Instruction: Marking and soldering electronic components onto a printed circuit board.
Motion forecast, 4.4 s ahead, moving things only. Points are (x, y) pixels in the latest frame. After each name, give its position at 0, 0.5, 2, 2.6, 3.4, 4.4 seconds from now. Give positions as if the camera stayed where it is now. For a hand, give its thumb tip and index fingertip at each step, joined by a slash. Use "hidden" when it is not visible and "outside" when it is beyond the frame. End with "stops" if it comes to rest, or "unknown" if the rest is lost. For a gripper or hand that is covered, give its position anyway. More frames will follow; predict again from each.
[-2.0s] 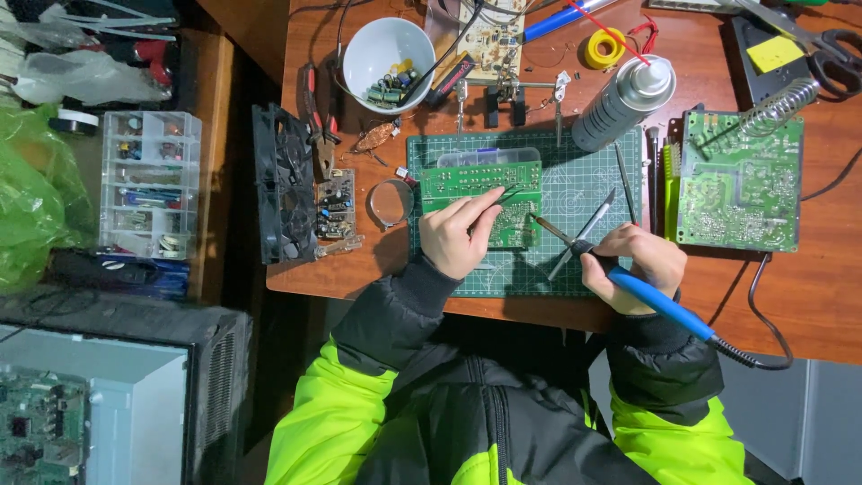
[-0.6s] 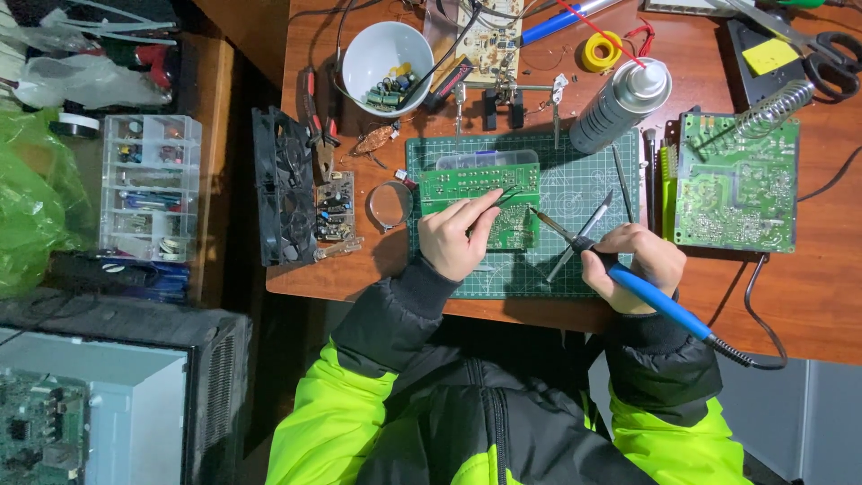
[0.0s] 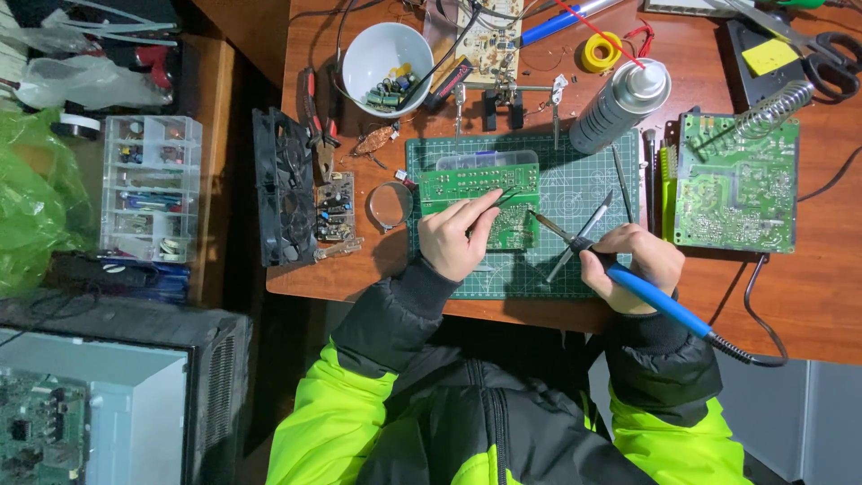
left hand: (493, 211)/(500, 196) (492, 209)/(500, 194) (490, 208)/(484, 168) (494, 210)/(502, 177) (485, 212)/(511, 190) (512, 247)/(495, 179)

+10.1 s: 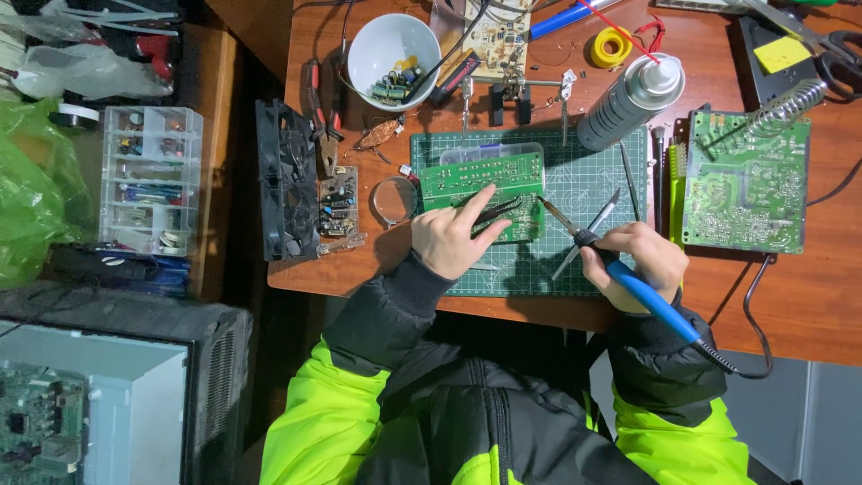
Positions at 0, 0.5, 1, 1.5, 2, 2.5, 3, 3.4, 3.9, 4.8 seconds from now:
right hand: (583, 247)/(593, 248) (583, 250)/(592, 250) (583, 250)/(592, 251) (580, 254)/(589, 254) (605, 243)/(616, 239) (590, 246)/(606, 238) (593, 246)/(607, 241) (589, 248)/(606, 243) stops

